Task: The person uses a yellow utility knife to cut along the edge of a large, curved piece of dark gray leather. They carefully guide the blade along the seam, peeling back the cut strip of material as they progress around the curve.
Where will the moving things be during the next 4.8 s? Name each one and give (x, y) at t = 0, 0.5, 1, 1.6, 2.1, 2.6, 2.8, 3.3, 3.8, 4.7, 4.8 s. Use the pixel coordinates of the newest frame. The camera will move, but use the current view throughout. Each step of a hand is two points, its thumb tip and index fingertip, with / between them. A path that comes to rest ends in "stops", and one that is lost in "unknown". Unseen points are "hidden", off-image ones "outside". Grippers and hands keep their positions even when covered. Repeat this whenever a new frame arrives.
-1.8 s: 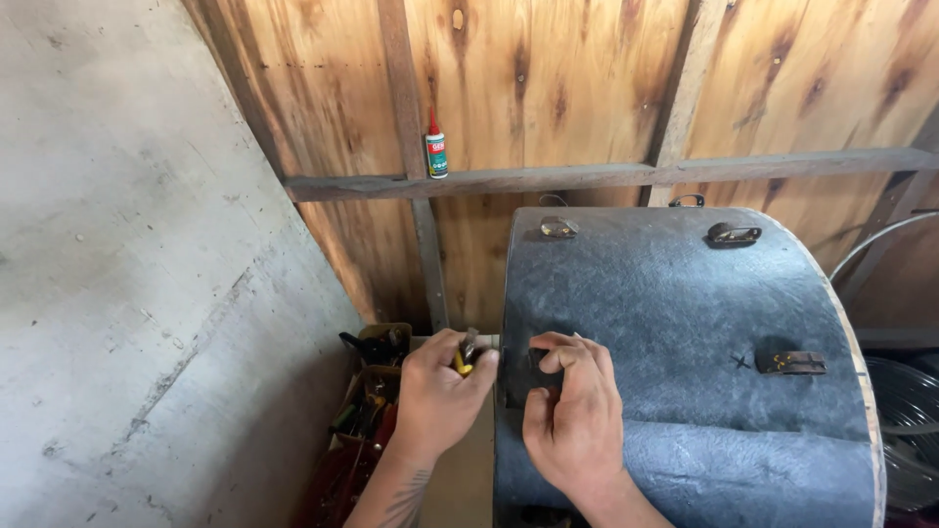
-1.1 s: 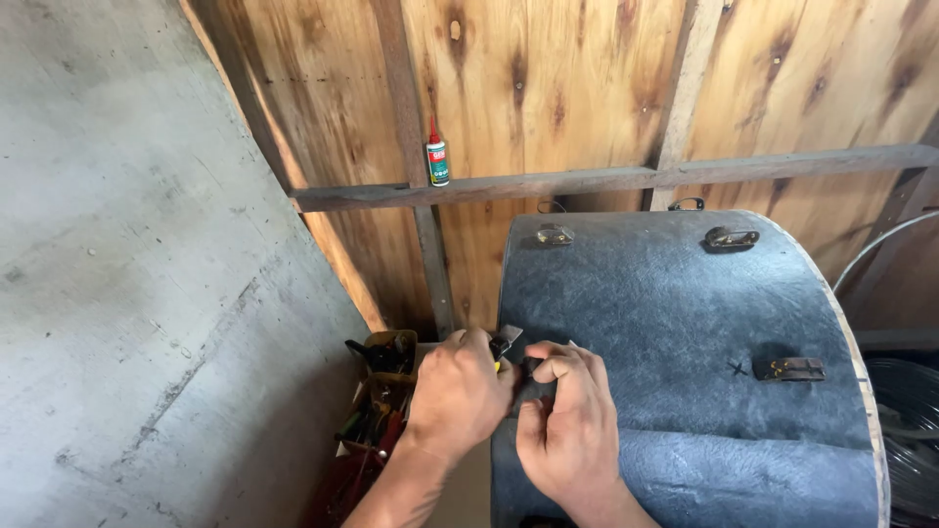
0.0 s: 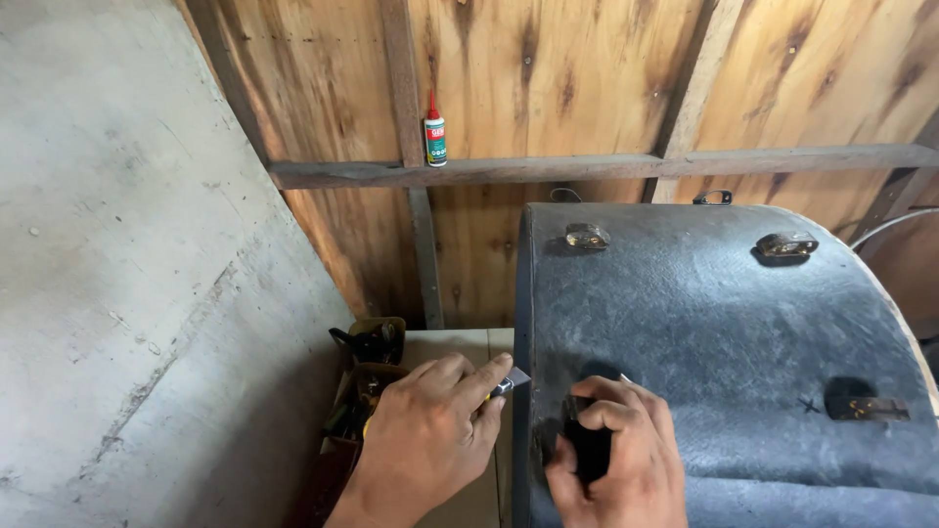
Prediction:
yellow utility knife: (497, 390) (492, 399) (501, 398) (502, 409) (504, 418) (505, 426) (505, 429) (507, 434) (496, 398) (513, 389) (520, 389)
left hand: (497, 400)/(506, 356) (498, 411)/(505, 365) (500, 412)/(509, 368) (504, 424)/(510, 375) (508, 436)/(507, 381) (509, 445)/(506, 388) (513, 450)/(506, 391) (512, 455)/(507, 396) (519, 393)/(498, 413) (539, 380)/(525, 375) (537, 380)/(536, 372)
right hand: (560, 437)/(589, 428) (560, 442)/(587, 433) (559, 442)/(586, 435) (576, 437)/(586, 430) (586, 449)/(589, 435) (587, 456)/(587, 442) (586, 456)/(586, 442) (586, 456)/(586, 441) (585, 435)/(589, 416) (594, 427)/(595, 405) (594, 423)/(594, 403)

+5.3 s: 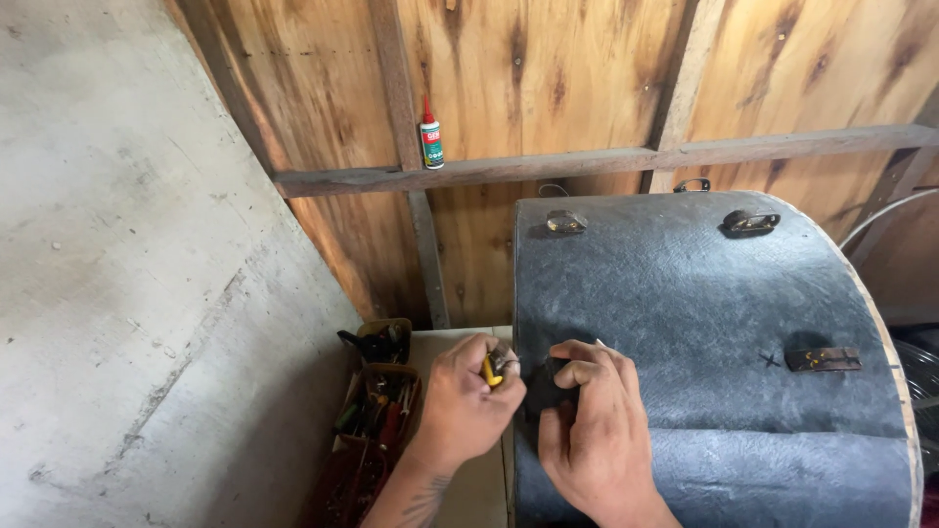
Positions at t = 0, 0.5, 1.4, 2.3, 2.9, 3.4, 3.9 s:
yellow utility knife: (493, 368) (454, 367) (463, 380) (483, 365) (482, 404) (484, 432) (484, 450)
dark gray leather-covered drum shell: (709, 358) (689, 360) (668, 350) stops
left hand: (506, 372)/(503, 369) (467, 375)/(456, 340) (463, 413)/(455, 351) (477, 425)/(470, 364) (471, 427)/(476, 405) (475, 465)/(476, 435) (488, 475)/(481, 457)
right hand: (569, 408)/(566, 387) (548, 387)/(539, 370) (513, 384)/(536, 319) (514, 382)/(533, 319) (516, 379)/(526, 323) stops

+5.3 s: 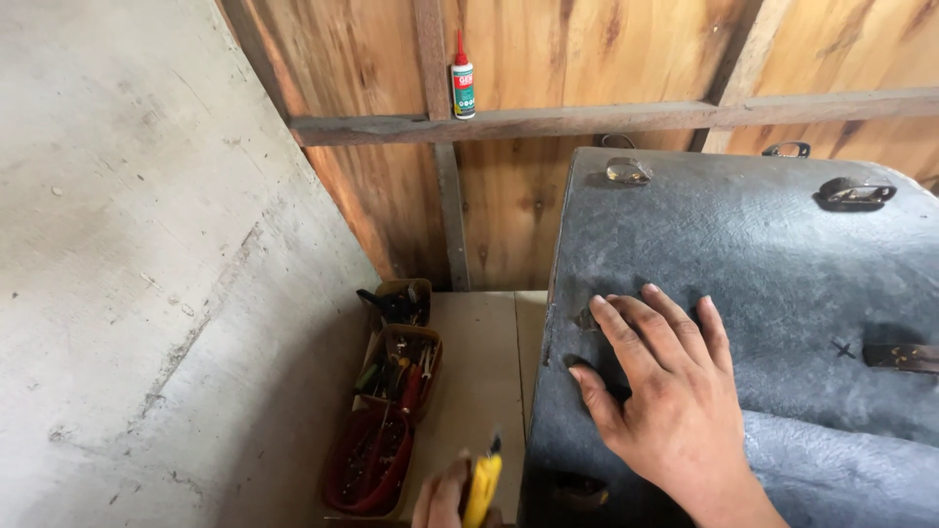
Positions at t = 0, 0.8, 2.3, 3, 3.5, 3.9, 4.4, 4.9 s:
yellow utility knife: (483, 485) (516, 304) (518, 336) (516, 305) (538, 303) (544, 322) (533, 327) (529, 322)
left hand: (489, 508)/(465, 450) (538, 316)/(512, 301) (533, 346)/(526, 306) (542, 311)/(513, 331) (550, 317)/(525, 327) (549, 327)/(550, 314) (553, 312)/(549, 313) (544, 320)/(538, 321)

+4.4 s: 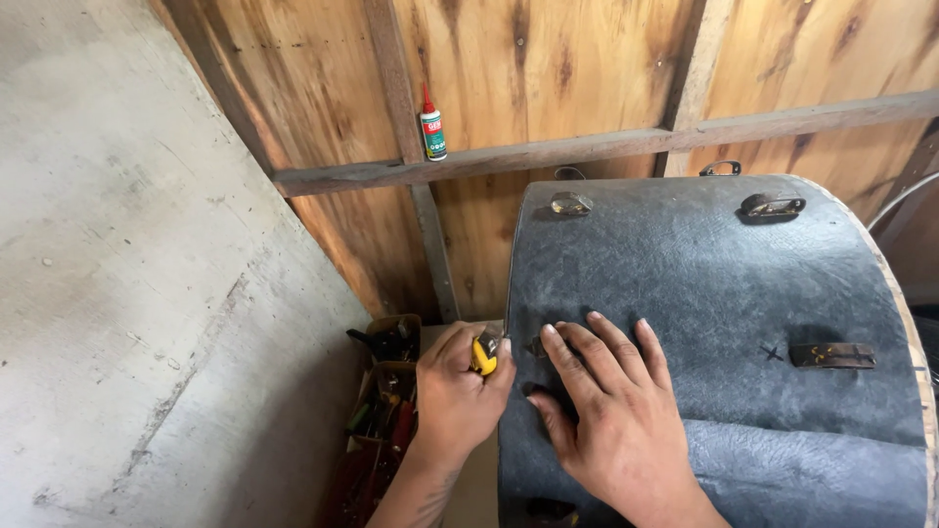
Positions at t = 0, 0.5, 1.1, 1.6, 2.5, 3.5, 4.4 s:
yellow utility knife: (484, 355) (484, 351) (474, 360) (484, 354) (481, 386) (491, 390) (497, 404)
left hand: (502, 339)/(499, 341) (497, 347)/(492, 349) (501, 345)/(489, 331) (497, 346)/(495, 349) (488, 424)/(464, 353) (497, 428)/(474, 362) (498, 458)/(481, 385)

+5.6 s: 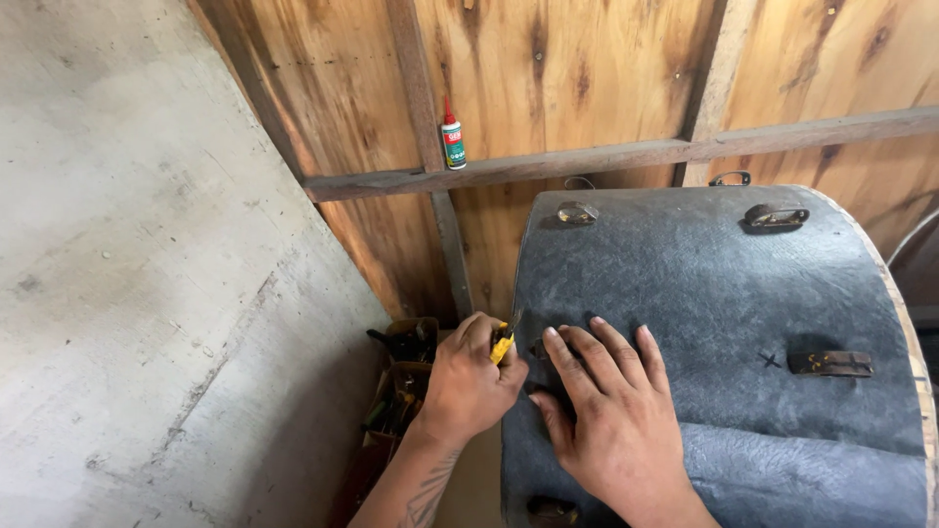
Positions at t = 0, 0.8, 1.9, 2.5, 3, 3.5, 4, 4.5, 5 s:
yellow utility knife: (502, 345) (483, 382) (502, 376) (461, 374) (487, 338) (492, 350) (476, 371) (457, 387) (457, 395)
left hand: (503, 348)/(498, 340) (490, 398)/(481, 356) (499, 405)/(496, 392) (472, 400)/(458, 355) (511, 341)/(496, 334) (510, 345)/(501, 338) (497, 373)/(496, 367) (502, 381)/(482, 353) (493, 390)/(476, 386)

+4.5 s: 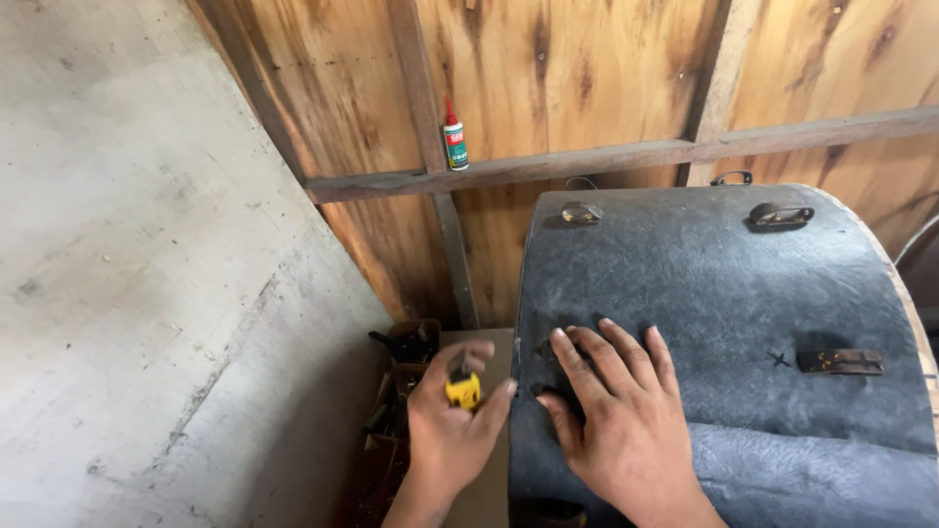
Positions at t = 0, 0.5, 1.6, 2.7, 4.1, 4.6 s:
yellow utility knife: (462, 389) (461, 397) (470, 419) (447, 381) (464, 359) (437, 362)
dark gray leather-covered drum shell: (713, 358) (713, 358) (713, 358) (703, 360) (685, 356) (669, 349)
left hand: (507, 382)/(487, 354) (498, 391)/(481, 388) (497, 416)/(485, 408) (452, 391)/(454, 361) (463, 366)/(477, 346) (438, 375)/(450, 352)
right hand: (541, 393)/(556, 336) (539, 393)/(552, 340) (535, 400)/(547, 347) (500, 363)/(505, 350) (489, 388)/(496, 388) (491, 391)/(498, 386)

